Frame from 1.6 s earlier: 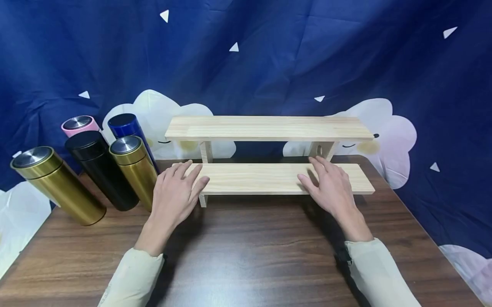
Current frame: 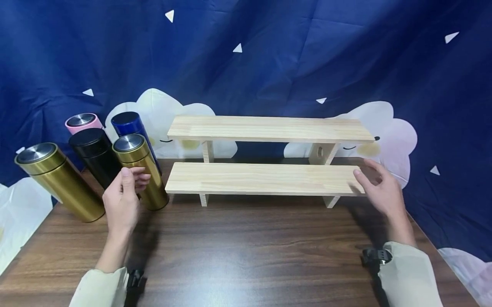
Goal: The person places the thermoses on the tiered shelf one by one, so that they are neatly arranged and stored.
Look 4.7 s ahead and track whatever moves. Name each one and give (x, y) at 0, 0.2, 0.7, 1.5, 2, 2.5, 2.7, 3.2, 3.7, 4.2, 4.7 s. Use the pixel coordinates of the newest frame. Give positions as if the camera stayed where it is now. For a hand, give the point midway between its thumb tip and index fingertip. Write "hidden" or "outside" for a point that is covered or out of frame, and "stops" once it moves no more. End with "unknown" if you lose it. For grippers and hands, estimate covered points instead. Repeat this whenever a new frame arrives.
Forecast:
gold thermos: (143, 172) (143, 172) (143, 172) (143, 172) (143, 172) (143, 172) (143, 172) (143, 172) (142, 172) (146, 172) (155, 168)
left hand: (142, 168) (136, 169) (134, 170) (137, 164) (140, 163) (141, 165) (142, 165) (143, 165) (143, 165) (147, 164) (160, 161)
right hand: (367, 165) (374, 166) (382, 176) (374, 181) (371, 181) stops

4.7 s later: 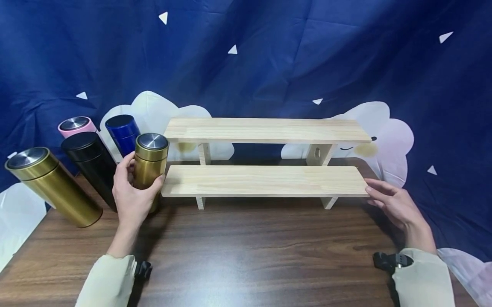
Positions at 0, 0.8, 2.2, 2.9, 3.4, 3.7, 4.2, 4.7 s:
gold thermos: (150, 171) (165, 163) (188, 152) (205, 148) (217, 145) (225, 145) (238, 143) (253, 136)
left hand: (155, 163) (176, 160) (207, 144) (223, 142) (236, 140) (245, 140) (255, 137) (268, 131)

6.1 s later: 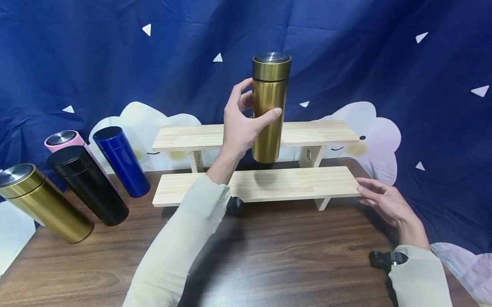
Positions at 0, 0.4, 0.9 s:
gold thermos: (269, 109) (277, 99) (286, 92)
left hand: (272, 95) (281, 84) (291, 77)

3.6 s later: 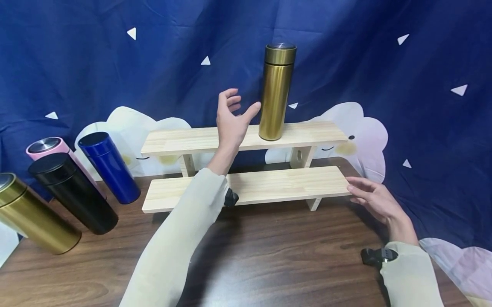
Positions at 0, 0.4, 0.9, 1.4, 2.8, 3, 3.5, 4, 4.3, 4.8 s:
left hand: (255, 97) (245, 110) (223, 120) (204, 127) (150, 156) (143, 162) (103, 170) (67, 180) (60, 178) (66, 174)

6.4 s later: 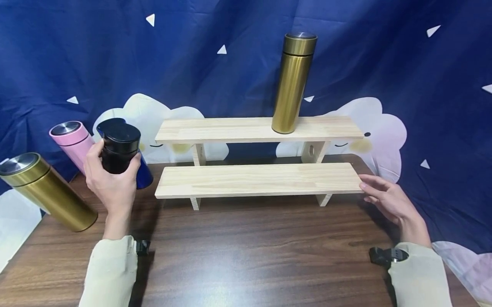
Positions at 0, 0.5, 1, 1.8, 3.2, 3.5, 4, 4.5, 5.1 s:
black thermos: (118, 163) (130, 158) (144, 153) (162, 145) (199, 116) (209, 106) (222, 96) (233, 85) (249, 78)
left hand: (127, 147) (143, 139) (160, 135) (185, 129) (226, 100) (236, 91) (248, 80) (256, 68) (263, 52)

